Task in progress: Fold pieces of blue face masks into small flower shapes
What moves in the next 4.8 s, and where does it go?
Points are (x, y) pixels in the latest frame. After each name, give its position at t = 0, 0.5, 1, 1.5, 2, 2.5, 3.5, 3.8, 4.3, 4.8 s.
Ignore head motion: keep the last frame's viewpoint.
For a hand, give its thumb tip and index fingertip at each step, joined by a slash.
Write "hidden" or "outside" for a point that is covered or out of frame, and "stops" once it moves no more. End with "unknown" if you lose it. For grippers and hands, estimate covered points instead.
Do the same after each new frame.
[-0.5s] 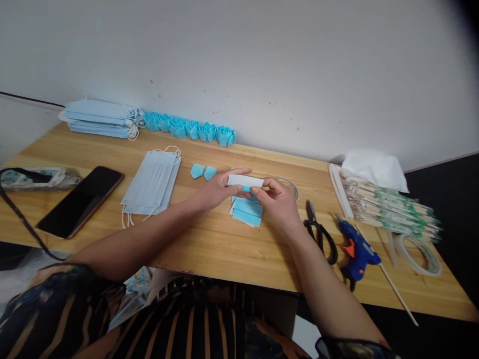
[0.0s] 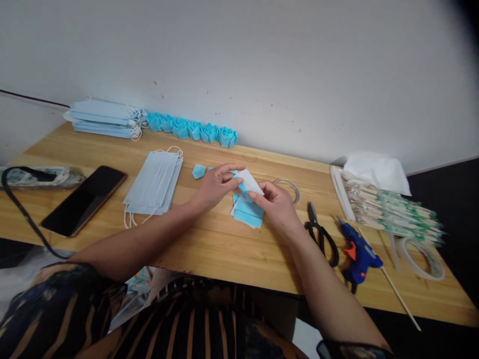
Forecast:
left hand: (248, 182)/(245, 170) (252, 189)/(240, 197) (250, 189)/(241, 197) (250, 192)/(241, 199) (251, 193)/(240, 200) (249, 188)/(243, 195) (251, 187)/(247, 186) (252, 188)/(246, 187) (255, 189)/(247, 188) (248, 186)/(244, 169)
right hand: (248, 195)/(252, 195) (253, 189)/(253, 195) (256, 187)/(257, 196) (258, 186)/(257, 195) (253, 190)/(255, 199) (261, 186)/(255, 185) (253, 191)/(252, 192) (254, 188)/(256, 191) (255, 189)/(258, 180) (247, 195)/(247, 181)

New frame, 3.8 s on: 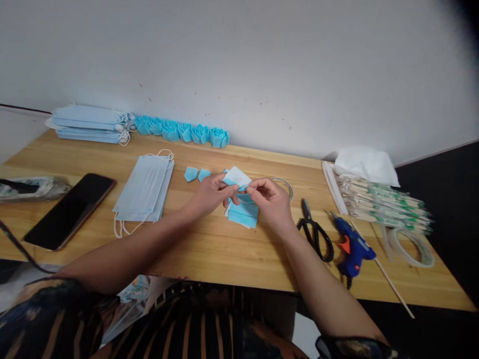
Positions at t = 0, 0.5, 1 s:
left hand: (244, 188)/(238, 188) (247, 190)/(239, 189) (240, 187)/(236, 170)
right hand: (247, 188)/(249, 191) (247, 189)/(250, 179) (239, 195)/(239, 181)

